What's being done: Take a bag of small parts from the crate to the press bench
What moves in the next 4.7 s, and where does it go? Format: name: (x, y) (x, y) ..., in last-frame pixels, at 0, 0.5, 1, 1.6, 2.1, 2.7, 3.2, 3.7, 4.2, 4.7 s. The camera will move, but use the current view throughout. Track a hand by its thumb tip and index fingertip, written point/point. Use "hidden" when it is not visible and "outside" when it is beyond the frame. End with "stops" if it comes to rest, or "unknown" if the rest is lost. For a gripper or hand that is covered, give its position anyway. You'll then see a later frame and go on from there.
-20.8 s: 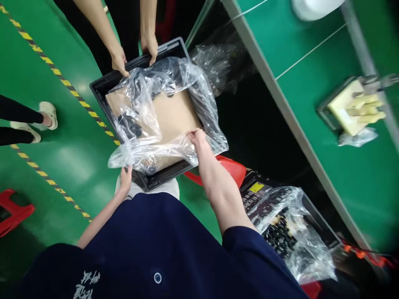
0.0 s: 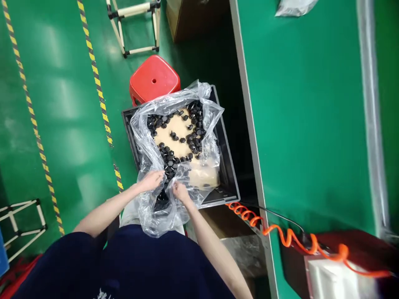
large clear plastic liner with black parts: (175, 154) (176, 150) (176, 146) (178, 153) (175, 150) (177, 149) (184, 162) (183, 155) (182, 159) (186, 160)
left hand: (158, 175)/(162, 174) (164, 197)/(166, 189) (160, 118)/(154, 103) (165, 146)/(173, 149) (173, 163)/(169, 143) (170, 134)/(173, 131) (168, 142)/(167, 136) (171, 159)/(171, 149) (165, 153)/(165, 143) (176, 161)/(177, 153)
right hand: (176, 184)/(174, 183) (167, 221)/(167, 216) (211, 159)/(218, 155) (197, 116)/(202, 105) (200, 150)/(199, 145) (204, 123)/(200, 123) (212, 150)/(215, 143) (198, 155)/(201, 151) (176, 191)/(173, 178) (185, 187)/(180, 179)

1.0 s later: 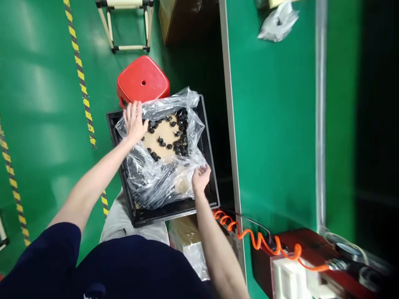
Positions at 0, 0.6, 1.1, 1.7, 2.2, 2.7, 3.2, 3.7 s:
large clear plastic liner with black parts: (162, 154) (164, 160) (161, 157) (163, 156) (169, 169) (169, 162) (168, 166) (171, 168)
left hand: (147, 124)/(142, 108) (151, 153)/(159, 156) (159, 171)/(156, 150) (157, 141)/(160, 137) (155, 148)/(154, 142) (157, 165)/(157, 155) (151, 159)/(151, 149) (162, 168)/(163, 160)
right hand: (195, 167)/(202, 164) (184, 124)/(189, 114) (185, 159)/(184, 153) (190, 132)/(187, 131) (197, 158)/(199, 151) (183, 162)/(187, 158) (161, 199)/(158, 186) (169, 194)/(165, 186)

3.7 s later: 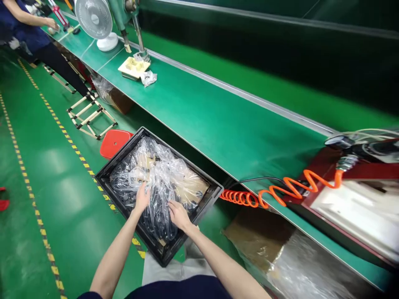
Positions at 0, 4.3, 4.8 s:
small clear bag of parts: (148, 78) (146, 68) (116, 57)
large clear plastic liner with black parts: (156, 184) (92, 2) (92, 2)
left hand: (147, 189)/(147, 183) (108, 72)/(111, 78) unknown
right hand: (168, 208)/(164, 204) (145, 67)/(148, 70) (115, 49)/(119, 55)

